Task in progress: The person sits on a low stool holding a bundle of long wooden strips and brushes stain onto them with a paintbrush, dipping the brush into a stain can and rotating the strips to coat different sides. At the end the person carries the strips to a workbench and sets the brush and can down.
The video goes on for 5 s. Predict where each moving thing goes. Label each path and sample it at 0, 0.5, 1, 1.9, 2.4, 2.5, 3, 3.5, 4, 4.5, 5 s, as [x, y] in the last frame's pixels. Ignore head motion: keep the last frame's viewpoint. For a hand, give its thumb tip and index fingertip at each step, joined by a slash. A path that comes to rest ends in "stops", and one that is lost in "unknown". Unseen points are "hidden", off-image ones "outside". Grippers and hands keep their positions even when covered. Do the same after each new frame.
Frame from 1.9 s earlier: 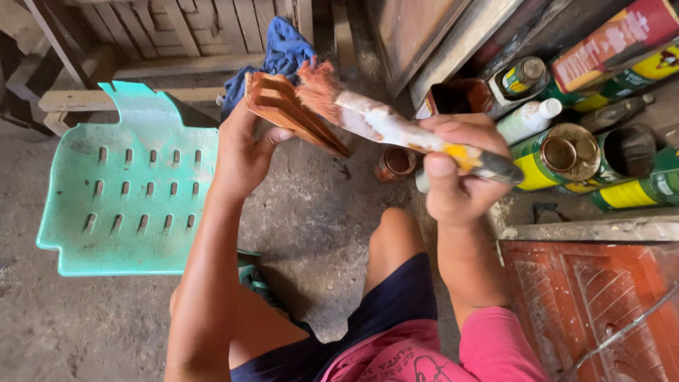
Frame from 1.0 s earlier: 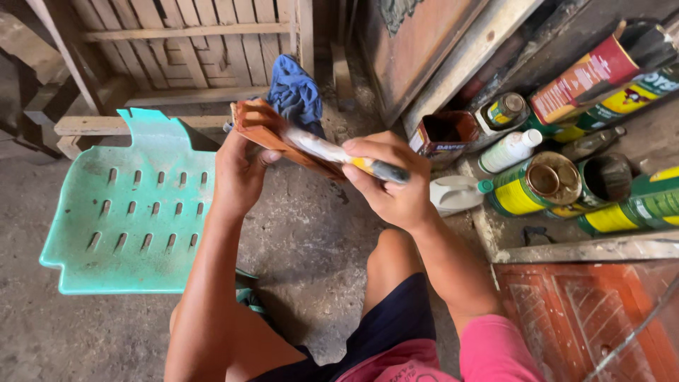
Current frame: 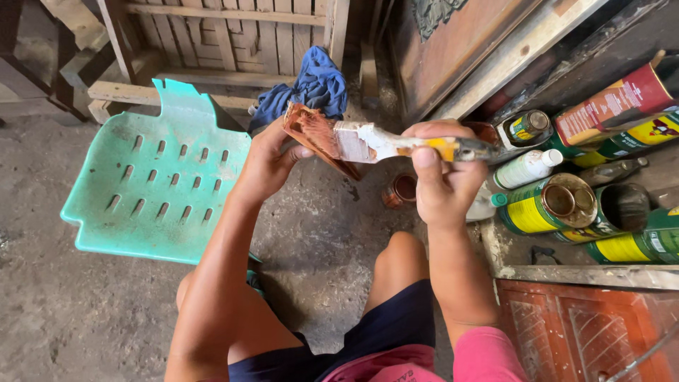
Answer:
bundle of long wooden strips: [317, 142] [318, 133] [309, 135] [287, 155] [282, 177] [279, 177] [289, 173] [289, 175] [292, 172] [266, 158] [277, 160]
paintbrush with white, yellow and grey handle: [393, 144] [372, 180] [366, 171] [339, 192] [330, 208] [342, 201] [343, 198] [336, 201] [317, 201] [358, 184] [371, 188]
left hand: [313, 152]/[309, 121] [319, 153]/[314, 118] [311, 149]/[302, 114] [284, 161]/[283, 147] [258, 172]/[262, 164] [257, 173]/[264, 166] [269, 172]/[273, 168] [274, 177]/[277, 166] [268, 183]/[268, 160] [247, 164]/[236, 152] [254, 163]/[235, 147]
right hand: [420, 153]/[423, 138] [371, 195]/[393, 179] [372, 187]/[391, 170] [349, 213]/[357, 203] [342, 228]/[347, 215] [344, 215]/[347, 202] [339, 214]/[344, 192] [340, 223]/[343, 200] [338, 230]/[345, 209] [359, 189]/[361, 180] [372, 193]/[375, 186]

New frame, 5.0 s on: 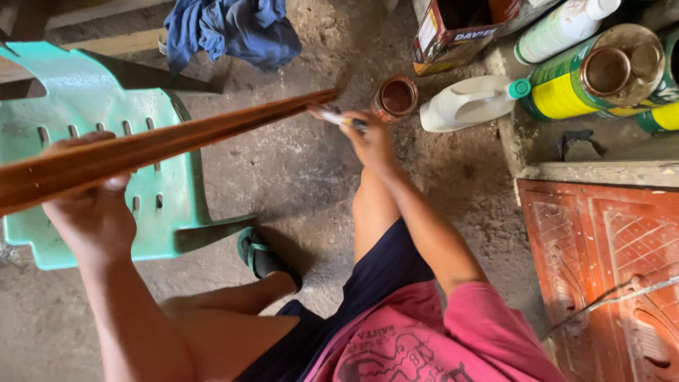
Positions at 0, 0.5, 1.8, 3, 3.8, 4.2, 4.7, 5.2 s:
bundle of long wooden strips: [170, 141] [170, 167] [151, 172] [138, 135] [131, 138] [139, 144] stops
paintbrush with white, yellow and grey handle: [338, 118] [404, 89] [410, 93] [308, 119] [272, 112] [272, 122] [304, 111] [326, 101]
left hand: [130, 161]/[96, 144] [170, 174]/[152, 170] [168, 172]/[152, 165] [143, 148]/[108, 132] [126, 157]/[94, 141] [124, 164]/[87, 149] [126, 170]/[97, 162] [125, 175]/[97, 164]
right hand: [341, 124]/[343, 114] [401, 79]/[408, 77] [406, 74]/[419, 70] [324, 126]/[323, 109] [287, 125]/[284, 109] [291, 143]/[287, 128] [316, 122]/[314, 109] [328, 106]/[327, 93]

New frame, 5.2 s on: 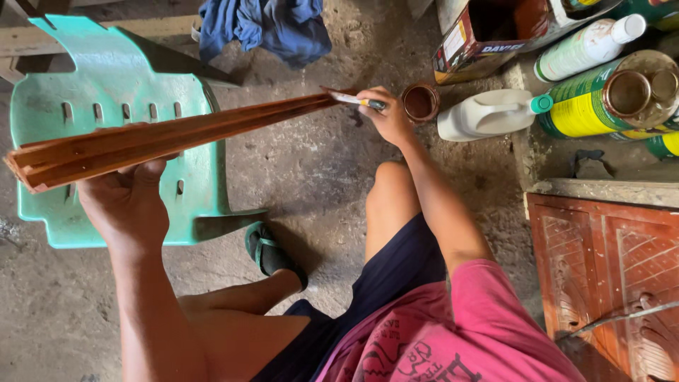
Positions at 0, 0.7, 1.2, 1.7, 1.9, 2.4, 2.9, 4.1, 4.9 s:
bundle of long wooden strips: [180, 131] [189, 136] [188, 116] [194, 109] [196, 111] [201, 105] [181, 105] [211, 165] [210, 167]
paintbrush with white, yellow and grey handle: [353, 100] [359, 97] [267, 125] [272, 129] [275, 127] [189, 154] [312, 116] [414, 87] [414, 87]
left hand: [162, 156]/[134, 142] [166, 154]/[142, 137] [189, 131]/[164, 116] [186, 127]/[159, 112] [186, 127]/[162, 113] [182, 121]/[151, 97] [174, 119]/[148, 101] [199, 174]/[197, 154] [204, 173]/[198, 153]
right hand: [356, 105]/[355, 92] [354, 97]/[357, 87] [280, 149]/[280, 126] [289, 156]/[294, 139] [279, 149]/[282, 129] [207, 189]/[208, 172] [312, 132]/[312, 113] [404, 85]/[415, 78] [404, 84]/[415, 77]

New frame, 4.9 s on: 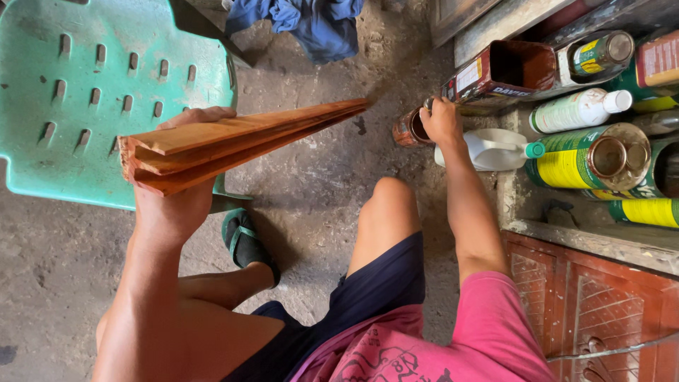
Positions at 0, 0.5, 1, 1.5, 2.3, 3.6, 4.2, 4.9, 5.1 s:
bundle of long wooden strips: [236, 140] [230, 109] [223, 53] [222, 56] [222, 47] [196, 46] [227, 80] [203, 76] [199, 79]
paintbrush with white, yellow and grey handle: [426, 109] [451, 137] [431, 132] [358, 110] [306, 111] [258, 120] [238, 126] [330, 101] [334, 104]
left hand: [227, 145]/[227, 122] [227, 119]/[218, 102] [210, 66]/[187, 38] [214, 79]/[196, 41] [215, 70]/[192, 27] [223, 80]/[210, 54] [206, 91]/[207, 65] [188, 87]/[172, 58] [186, 86]/[172, 63]
right hand: [418, 105]/[429, 100] [452, 122]/[462, 125] [439, 133]/[442, 124] [360, 114]/[367, 100] [318, 137]/[331, 125] [275, 158]/[297, 147] [272, 177]/[284, 156] [337, 118]/[341, 99] [341, 122]/[343, 105]

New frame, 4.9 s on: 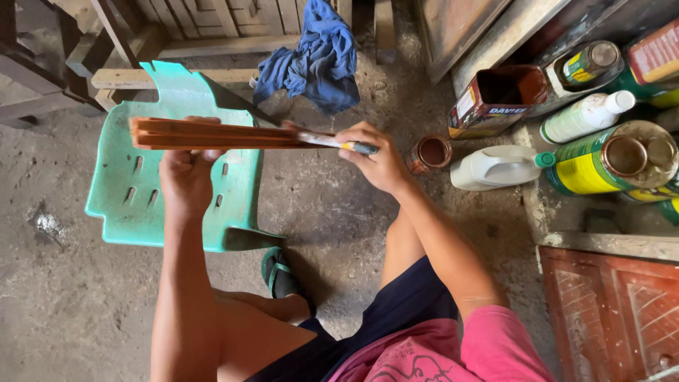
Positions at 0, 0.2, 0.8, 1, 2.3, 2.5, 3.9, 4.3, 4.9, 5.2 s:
bundle of long wooden strips: [233, 136] [232, 139] [251, 155] [254, 163] [247, 176] [252, 162] [269, 177] [271, 172] [267, 156] [266, 153]
paintbrush with white, yellow and grey handle: [329, 140] [334, 142] [381, 137] [386, 141] [431, 137] [445, 144] [439, 143] [456, 152] [461, 150] [468, 158]
left hand: [224, 145]/[213, 127] [223, 144]/[213, 130] [240, 170]/[225, 154] [246, 178]/[226, 160] [231, 180]/[223, 162] [238, 175]/[213, 157] [236, 196]/[210, 182] [238, 192]/[217, 178] [231, 177]/[213, 161] [220, 181]/[211, 170]
right hand: [337, 152]/[336, 137] [343, 155]/[342, 142] [385, 142]/[384, 135] [388, 140]/[388, 133] [438, 141]/[438, 132] [451, 142]/[454, 136] [438, 138]/[444, 135] [455, 132]/[465, 134] [462, 142]/[470, 141] [466, 153]/[472, 149]

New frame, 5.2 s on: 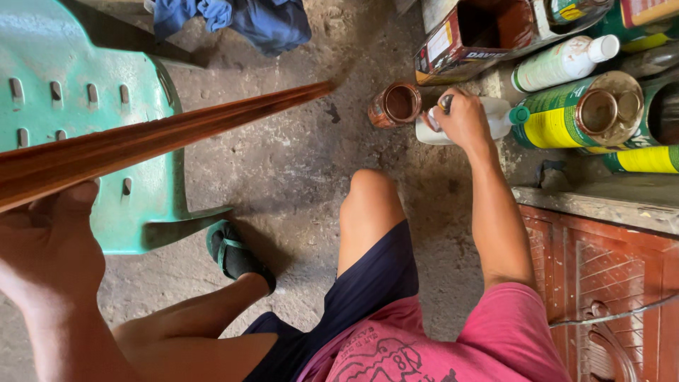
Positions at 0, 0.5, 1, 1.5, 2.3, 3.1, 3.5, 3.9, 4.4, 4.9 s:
bundle of long wooden strips: [168, 131] [169, 151] [166, 173] [164, 175] [172, 185] [164, 166] [136, 152] [122, 158] [141, 156] [163, 140]
paintbrush with white, yellow and grey handle: [436, 114] [390, 93] [346, 91] [345, 92] [342, 100] [342, 97] [309, 109] [335, 93] [352, 90] [347, 92]
left hand: [95, 184]/[72, 169] [99, 195]/[62, 175] [102, 217]/[64, 208] [100, 219]/[72, 213] [83, 232]/[62, 228] [92, 220]/[53, 212] [81, 196]/[31, 181] [81, 187]/[43, 173] [109, 186]/[69, 182] [82, 185]/[47, 181]
right hand: [435, 107]/[442, 102] [397, 99]/[400, 87] [348, 95]/[348, 86] [346, 94]/[346, 84] [345, 108]/[341, 97] [345, 104]/[342, 92] [318, 123]/[316, 112] [334, 100]/[332, 89] [357, 99]/[357, 87] [350, 102]/[347, 91]

